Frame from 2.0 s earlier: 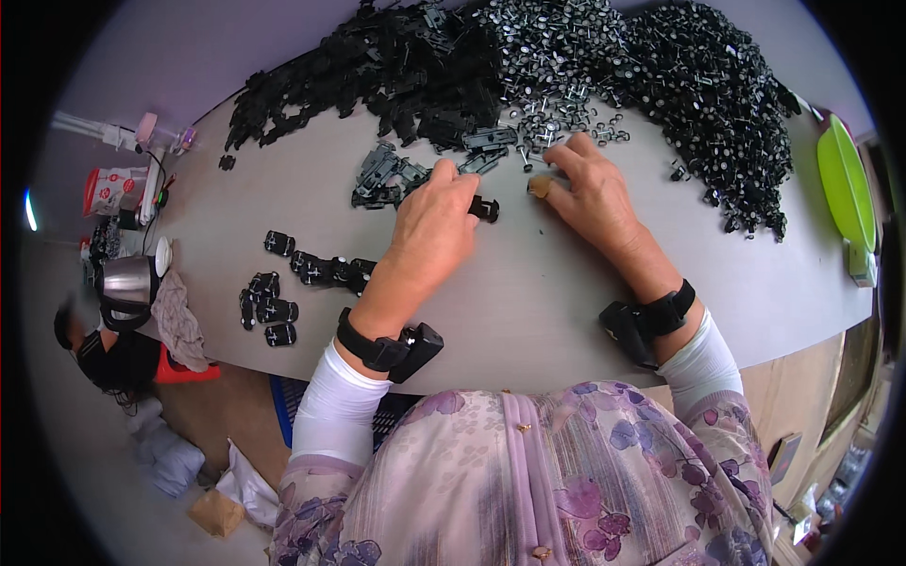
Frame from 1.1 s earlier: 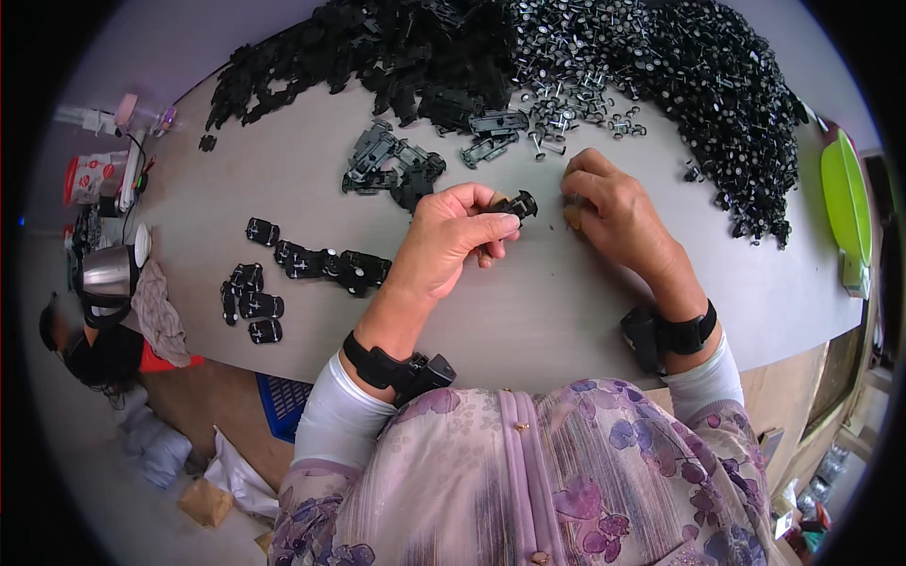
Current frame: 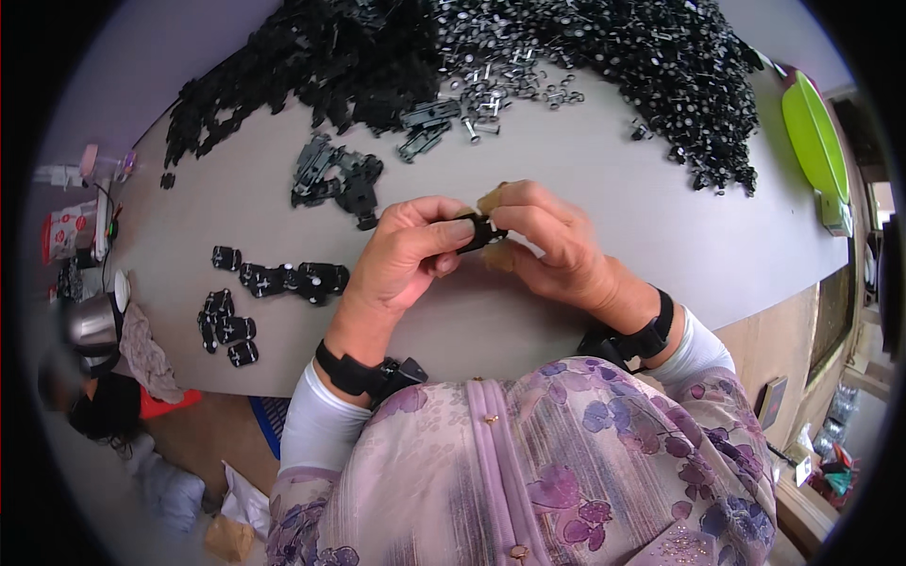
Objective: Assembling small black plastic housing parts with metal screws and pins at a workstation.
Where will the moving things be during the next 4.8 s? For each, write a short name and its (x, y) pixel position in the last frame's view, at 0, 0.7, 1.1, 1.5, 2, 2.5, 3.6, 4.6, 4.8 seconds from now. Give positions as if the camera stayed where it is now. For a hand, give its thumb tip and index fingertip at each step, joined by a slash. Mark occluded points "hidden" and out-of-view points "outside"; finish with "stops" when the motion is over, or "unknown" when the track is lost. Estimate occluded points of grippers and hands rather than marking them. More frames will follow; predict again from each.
black toy car chassis: (477, 232) (469, 237) (474, 209) (471, 215) (462, 218) (440, 244) (249, 295) (269, 301) (269, 301)
black toy car chassis: hidden hidden hidden hidden hidden hidden hidden (392, 160) (418, 171)
metal axle with wheels: (491, 229) (480, 234) (499, 205) (490, 212) hidden hidden hidden hidden hidden
black wheeled motor unit: hidden hidden (593, 153) (557, 178) (481, 212) (453, 235) hidden hidden hidden
left hand: (464, 223)/(475, 213) (457, 223)/(468, 223) (452, 186)/(483, 190) (441, 193)/(476, 197) (437, 185)/(482, 196) (434, 216)/(452, 235) (276, 283)/(256, 289) (398, 175)/(380, 132) (417, 179)/(411, 144)
right hand: (495, 251)/(490, 220) (598, 144)/(602, 126) (589, 144)/(590, 142) (573, 178)/(565, 166) (505, 221)/(495, 215) (478, 239)/(468, 240) (502, 137)/(494, 134) (516, 159)/(510, 147) (525, 170)/(522, 155)

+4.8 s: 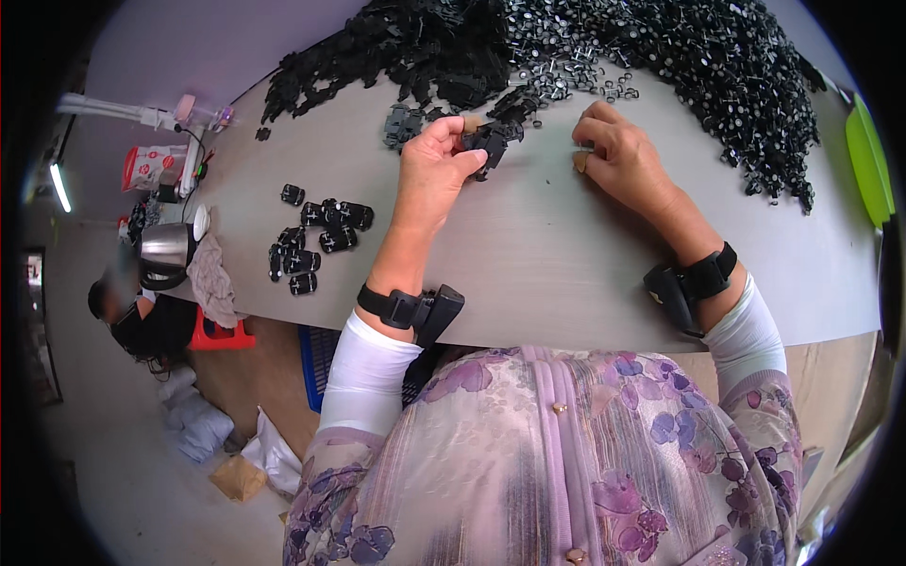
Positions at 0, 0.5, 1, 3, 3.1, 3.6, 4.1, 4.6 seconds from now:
black toy car chassis: (486, 144) (510, 160) (499, 150) (526, 193) (526, 188) (527, 190) (523, 189) (536, 187)
metal axle with wheels: (583, 149) (532, 157) (533, 161) (540, 193) (539, 187) (541, 189) (538, 188) (556, 188)
black wheeled motor unit: hidden hidden hidden hidden hidden hidden (686, 196) (597, 193)
left hand: (484, 151)/(482, 121) (491, 174)/(490, 149) (500, 160)/(487, 150) (519, 178)/(527, 184) (515, 172)/(522, 172) (513, 169)/(526, 172) (509, 169)/(525, 172) (514, 161)/(543, 170)
right hand: (585, 157)/(582, 143) (537, 175)/(538, 160) (537, 180)/(543, 168) (602, 181)/(604, 160) (729, 134)/(729, 109) (676, 140)/(669, 111) (692, 197)/(695, 180) (603, 190)/(605, 188)

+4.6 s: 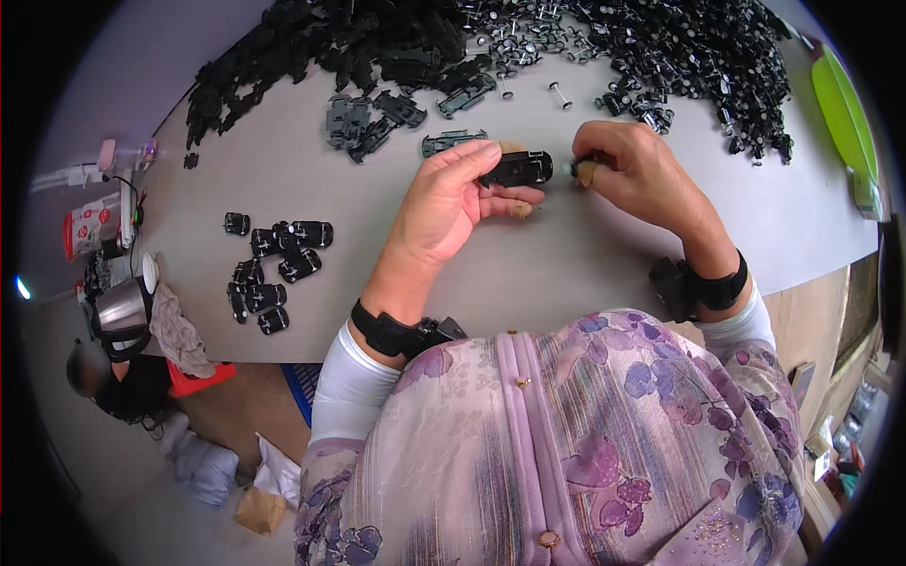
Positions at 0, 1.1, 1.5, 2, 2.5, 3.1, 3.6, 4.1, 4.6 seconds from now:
black toy car chassis: (515, 168) (513, 173) (516, 189) (389, 235) (335, 234) stops
black toy car chassis: (453, 141) (453, 141) (453, 141) (453, 141) (456, 145) (482, 146) (489, 152) (509, 160) (504, 160)
metal axle with wheels: (561, 95) (561, 95) (561, 95) hidden hidden (517, 146) (516, 148) (524, 160) (523, 154)
black wheeled motor unit: (585, 167) (521, 170) (519, 186) hidden hidden hidden hidden hidden hidden
left hand: (488, 143)/(520, 148) (492, 151)/(519, 164) (498, 170)/(513, 191) (392, 230)/(368, 243) (455, 145)/(444, 121) (497, 129)/(498, 134) (490, 127)/(497, 139) (493, 143)/(507, 142) (489, 141)/(501, 141)
right hand: (592, 164)/(592, 160) (542, 181)/(539, 172) (548, 199)/(542, 196) (571, 120)/(557, 108) (572, 117)/(567, 110) (530, 163)/(523, 140) (533, 168)/(539, 163) (588, 101)/(593, 87) (557, 115)/(574, 100)

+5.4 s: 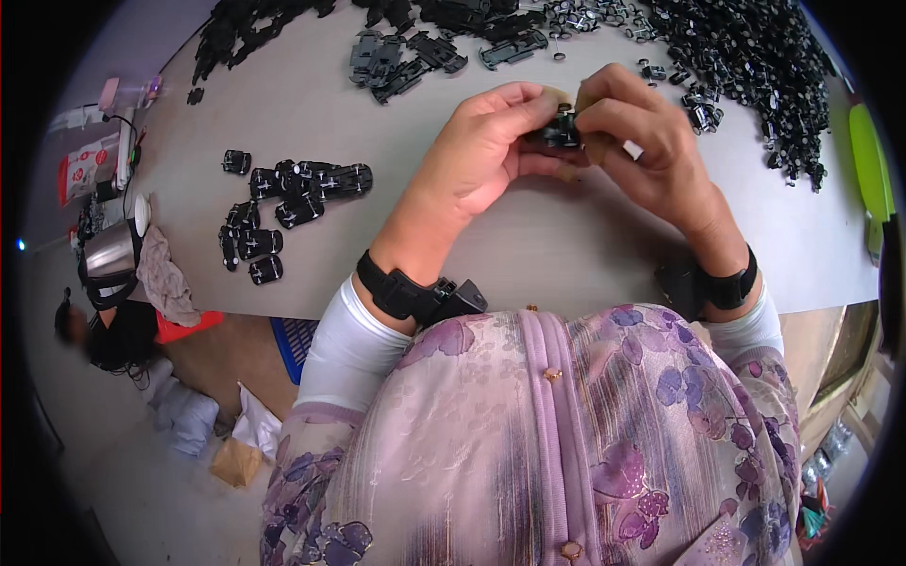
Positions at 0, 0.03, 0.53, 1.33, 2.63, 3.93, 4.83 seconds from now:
black toy car chassis: (549, 133) (547, 129) (563, 124) (509, 169) (317, 126) stops
black toy car chassis: hidden hidden hidden hidden (513, 92) (556, 143) (550, 124)
metal axle with wheels: hidden hidden hidden hidden (565, 109) (586, 147) (567, 123)
left hand: (541, 97)/(565, 97) (545, 90)/(576, 97) (546, 88)/(572, 113) (544, 165)/(516, 165) (503, 81)/(499, 57) (554, 123)/(565, 131) (537, 110)/(550, 110)
right hand: (605, 135)/(597, 122) (596, 139)/(586, 126) (594, 131)/(586, 122) (541, 176)/(525, 157) (572, 125)/(567, 99) (590, 169)/(604, 168) (617, 49)/(614, 38)

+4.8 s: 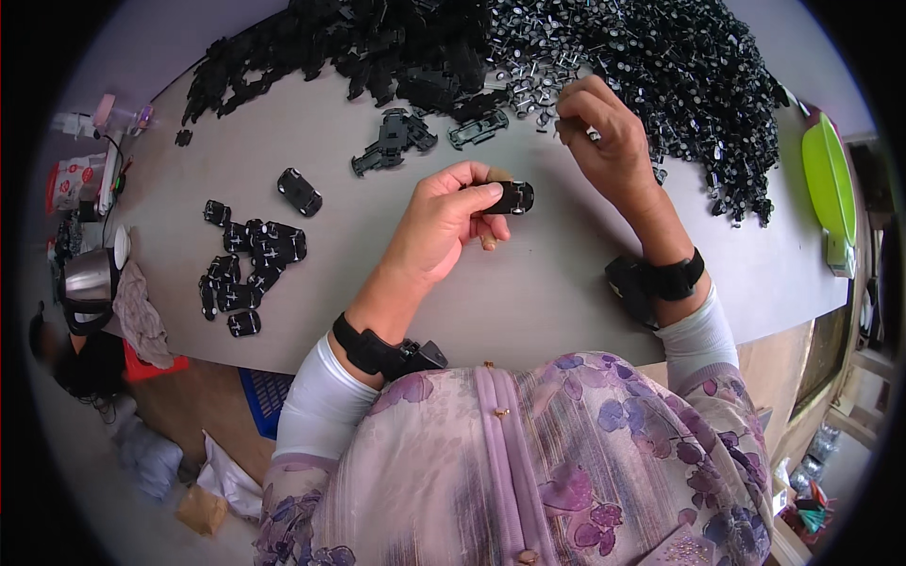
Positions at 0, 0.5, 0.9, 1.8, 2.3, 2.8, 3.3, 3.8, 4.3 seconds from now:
black toy car chassis: (505, 198) (504, 199) (506, 202) (517, 207) (517, 213) (525, 219) (285, 226) (289, 218) (289, 218)
black toy car chassis: hidden hidden hidden hidden hidden hidden hidden (379, 105) (505, 187)
metal axle with wheels: (521, 197) (520, 198) (530, 202) (541, 210) hidden hidden hidden hidden hidden
metal axle with wheels: hidden (577, 167) (567, 175) (544, 194) (544, 194) (544, 194) (544, 194) (540, 202) (536, 210)
black wheeled motor unit: hidden hidden hidden (597, 152) (529, 211) (524, 215) hidden hidden hidden
left hand: (494, 186)/(507, 185) (496, 185)/(508, 183) (492, 171)/(518, 181) (497, 181)/(526, 192) (502, 182)/(526, 202) (531, 226)/(515, 227) (293, 224)/(278, 230) (403, 124)/(387, 92) (494, 191)/(487, 177)
right hand: (569, 123)/(566, 114) (579, 182)/(574, 160) (576, 187)/(575, 170) (610, 157)/(604, 150) (550, 227)/(543, 219) (541, 235)/(529, 217) (570, 182)/(570, 164) (554, 208)/(552, 197) (540, 225)/(541, 202)

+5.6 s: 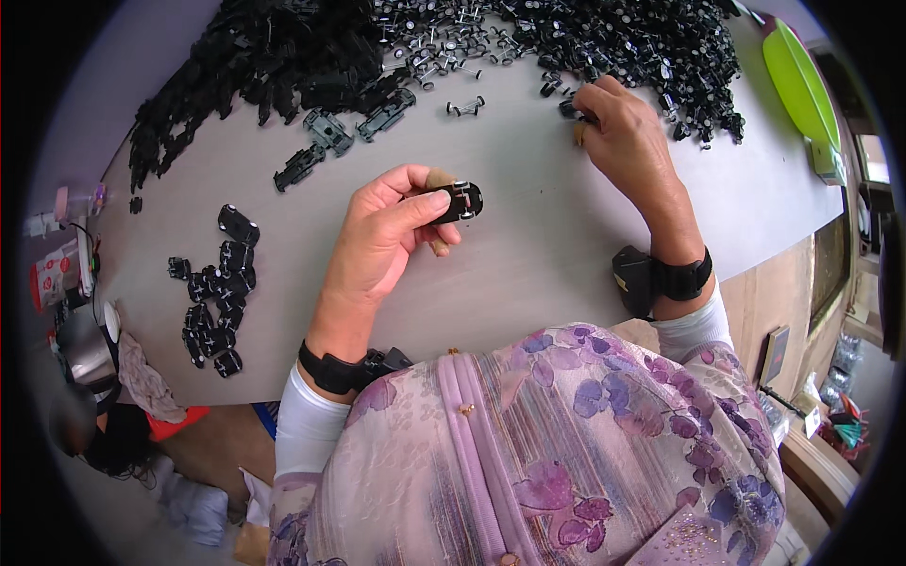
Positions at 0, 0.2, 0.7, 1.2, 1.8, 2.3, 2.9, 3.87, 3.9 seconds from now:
black toy car chassis: (452, 202) (453, 201) (449, 196) (442, 193) (443, 211) (250, 252) hidden (265, 240) (265, 240)
black toy car chassis: (299, 167) (299, 167) (299, 167) (299, 167) (299, 167) (299, 167) (324, 168) (378, 161) (387, 165)
black wheeled motor unit: (572, 108) (582, 118) (523, 164) (462, 187) (454, 208) hidden hidden hidden hidden
left hand: (441, 193)/(451, 187) (440, 187)/(453, 183) (434, 175)/(457, 179) (414, 165)/(451, 177) (452, 223)/(436, 222) (264, 257)/(252, 261) (335, 179)/(321, 163) (396, 175)/(379, 150) (407, 176)/(391, 149)
right hand: (588, 122)/(586, 104) (591, 127)/(585, 111) (536, 161)/(521, 147) (491, 195)/(482, 189) (470, 220)/(454, 213) (486, 109)/(481, 94) (518, 142)/(509, 124) (533, 148)/(523, 129) (533, 148)/(523, 129)

